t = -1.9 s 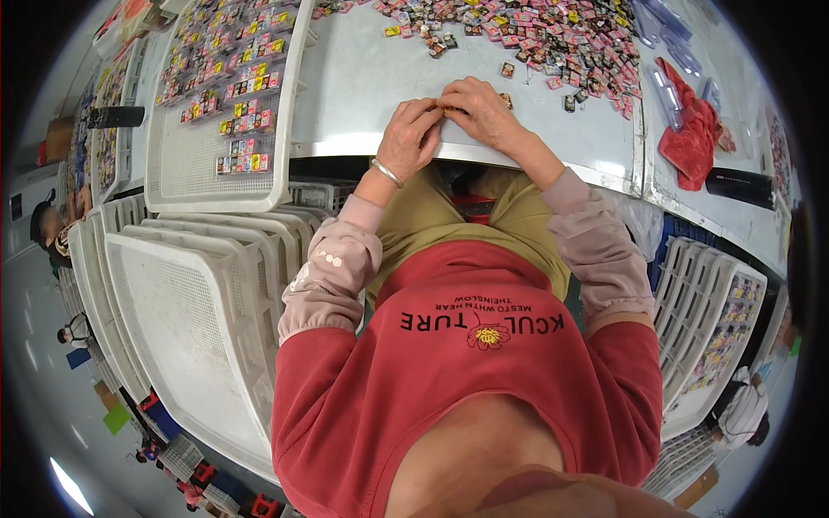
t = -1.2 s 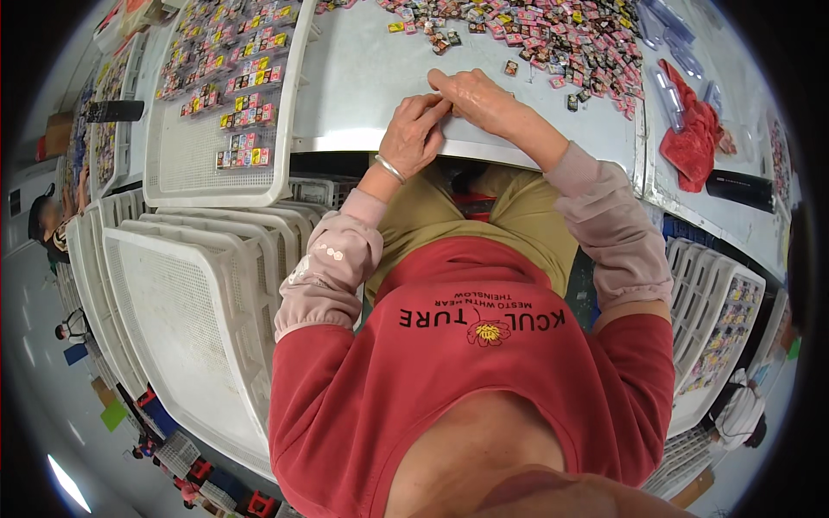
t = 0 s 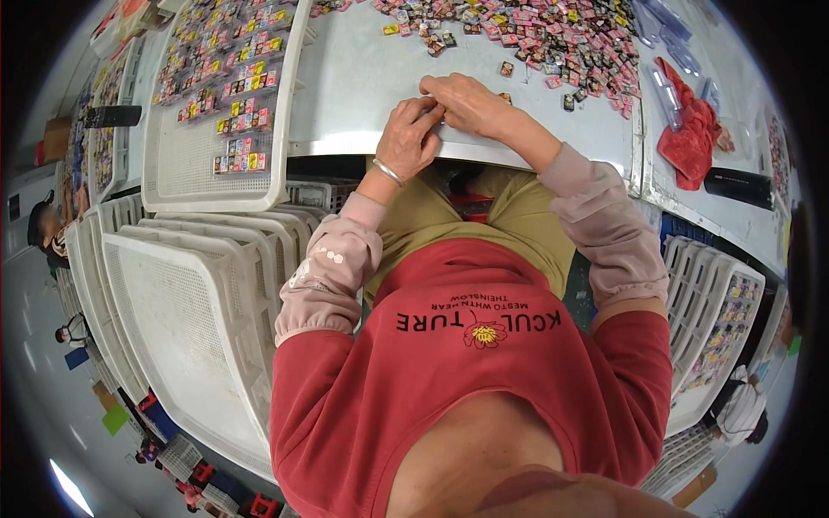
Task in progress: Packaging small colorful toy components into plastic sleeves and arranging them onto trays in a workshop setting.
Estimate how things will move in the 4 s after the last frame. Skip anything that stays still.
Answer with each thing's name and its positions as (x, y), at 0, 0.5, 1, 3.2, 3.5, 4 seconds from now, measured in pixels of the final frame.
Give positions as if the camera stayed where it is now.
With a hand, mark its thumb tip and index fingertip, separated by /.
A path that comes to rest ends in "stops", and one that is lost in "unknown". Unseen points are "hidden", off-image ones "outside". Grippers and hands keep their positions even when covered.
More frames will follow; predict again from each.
left hand: (430, 130)/(444, 107) (430, 130)/(449, 106) (446, 108)/(447, 100) (443, 109)/(441, 98) (444, 109)/(438, 97) (449, 120)/(449, 101)
right hand: (442, 107)/(431, 94) (512, 75)/(501, 54) (513, 113)/(510, 99) (506, 104)/(507, 100) stops

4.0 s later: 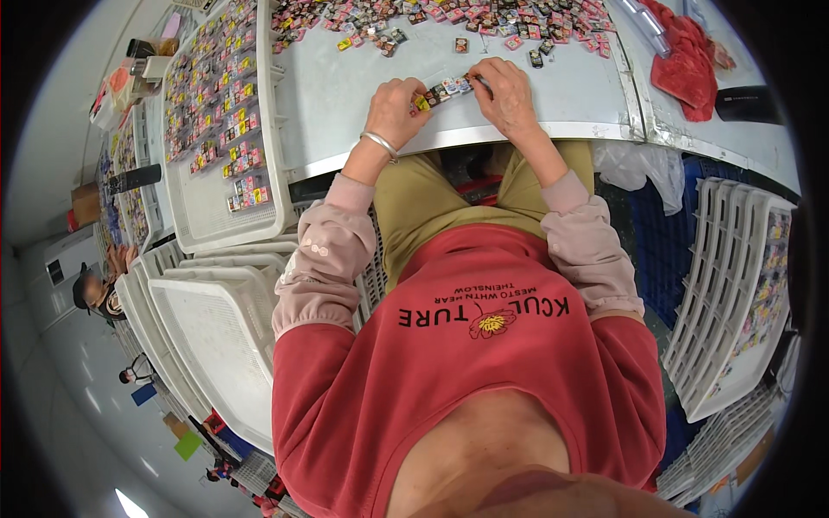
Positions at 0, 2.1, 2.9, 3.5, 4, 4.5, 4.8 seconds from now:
left hand: (426, 112)/(420, 94) (417, 105)/(411, 102) (419, 106)/(415, 105) (422, 113)/(416, 104) (431, 120)/(430, 92) (455, 112)/(450, 85) (377, 117)/(368, 101)
right hand: (477, 81)/(475, 76) (478, 80)/(476, 73) (479, 81)/(477, 73) (480, 78)/(477, 69) (478, 103)/(466, 71) (477, 109)/(469, 78) (518, 83)/(515, 64)

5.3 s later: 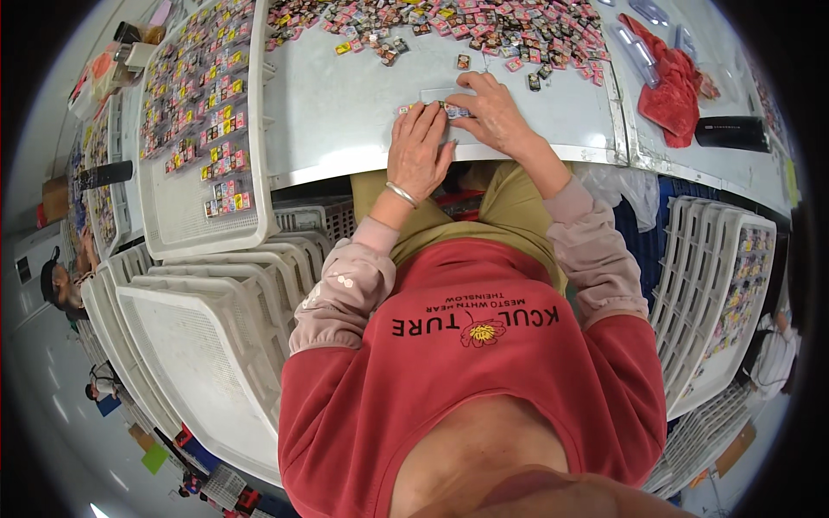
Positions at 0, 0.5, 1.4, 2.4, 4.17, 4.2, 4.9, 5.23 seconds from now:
small brown toy piece: (464, 61) (464, 61) (463, 62) (457, 71) hidden hidden (426, 95) (426, 95)
small yellow toy piece: (343, 48) (343, 48) (343, 48) (341, 71) hidden hidden (439, 92) (439, 92)
left hand: (450, 143)/(442, 112) (449, 143)/(441, 113) (446, 142)/(450, 115) (348, 72)/(343, 65) (449, 131)/(452, 99) (449, 129)/(453, 97) (372, 117)/(380, 104) (390, 120)/(393, 108)
right hand: (460, 119)/(452, 99) (455, 109)/(454, 102) (461, 64)/(457, 56) (453, 79)/(450, 66) (508, 35)/(506, 28) (509, 32)/(507, 24) (472, 36)/(468, 28) (465, 78)/(445, 73)

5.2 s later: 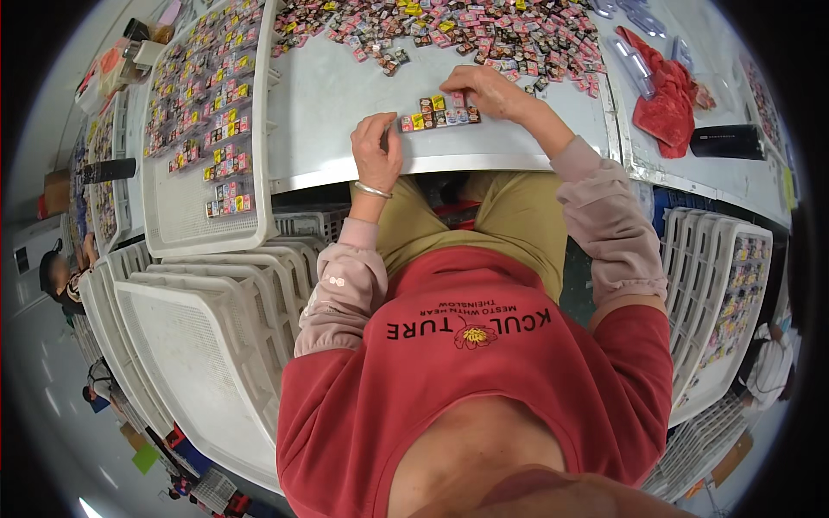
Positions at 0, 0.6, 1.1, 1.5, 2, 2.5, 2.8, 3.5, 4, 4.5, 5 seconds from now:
clear plastic sleeve filled with colorful pieces: (440, 117) (443, 116) (446, 113) (443, 114) (442, 115) (442, 115) (441, 116) (444, 116) (442, 108) (367, 74) (193, 149)
small pink toy piece: (457, 97) (458, 101) (461, 97) (460, 80) (457, 82) (449, 101) (449, 101) (450, 103) (459, 95) hidden hidden
left hand: (389, 128)/(393, 117) (436, 143)/(436, 121) (442, 145)/(444, 123) (441, 145)/(443, 123) (439, 143)/(441, 120) (442, 144)/(443, 124) (442, 143)/(444, 125) (444, 141)/(424, 82) (407, 114)/(400, 119) (339, 71)/(346, 55) (159, 154)/(159, 163)
right hand: (463, 89)/(444, 83) (459, 102)/(460, 87) (460, 95)/(457, 83) (461, 85)/(456, 73) (456, 88)/(457, 82) (445, 94)/(450, 91) (449, 96)/(452, 90) (475, 137)/(472, 88) (474, 120)/(478, 97) (431, 99)/(433, 56) (469, 106)/(465, 95)

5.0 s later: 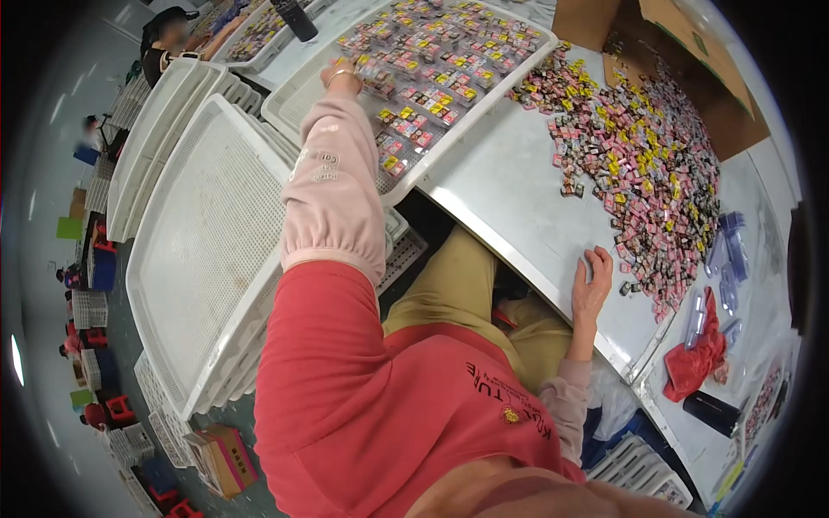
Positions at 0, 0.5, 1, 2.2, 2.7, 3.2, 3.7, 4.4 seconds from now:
clear plastic sleeve filled with colorful pieces: (372, 80) (373, 84) (310, 89) hidden hidden hidden hidden hidden
left hand: (348, 54)/(338, 59) (354, 73)/(348, 84) (364, 69)/(354, 78) (534, 235)/(533, 226) (539, 242)/(541, 233) (533, 245)/(535, 249) (521, 229)/(524, 253) (574, 273)/(575, 272)
right hand: (583, 260)/(588, 251) (586, 264)/(589, 256) (581, 254)/(582, 248) (388, 85)/(404, 70) (394, 77)/(413, 54) (393, 87)/(400, 57) (398, 80)/(408, 55) (392, 64)/(394, 53)

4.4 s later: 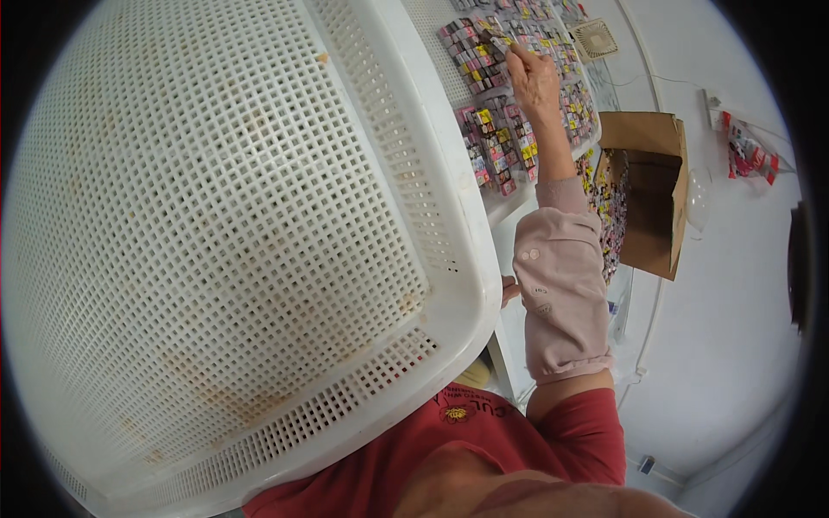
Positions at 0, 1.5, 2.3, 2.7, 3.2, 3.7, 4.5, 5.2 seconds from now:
empty clear plastic sleeve: hidden hidden hidden hidden hidden (557, 352) (511, 308) (505, 297)
left hand: (520, 330)/(518, 327) (500, 300)/(506, 295) (501, 300)/(504, 296) (492, 299)/(496, 294) (487, 270)/(493, 267) (484, 256)/(486, 251) (521, 258)/(523, 250) (528, 252)/(534, 246)
right hand: (507, 57)/(512, 45) (466, 75)/(495, 33) (476, 70)/(495, 39) (460, 79)/(486, 43) (534, 266)/(543, 258) (552, 365)/(556, 364) (528, 333)/(532, 326) (521, 333)/(532, 330)

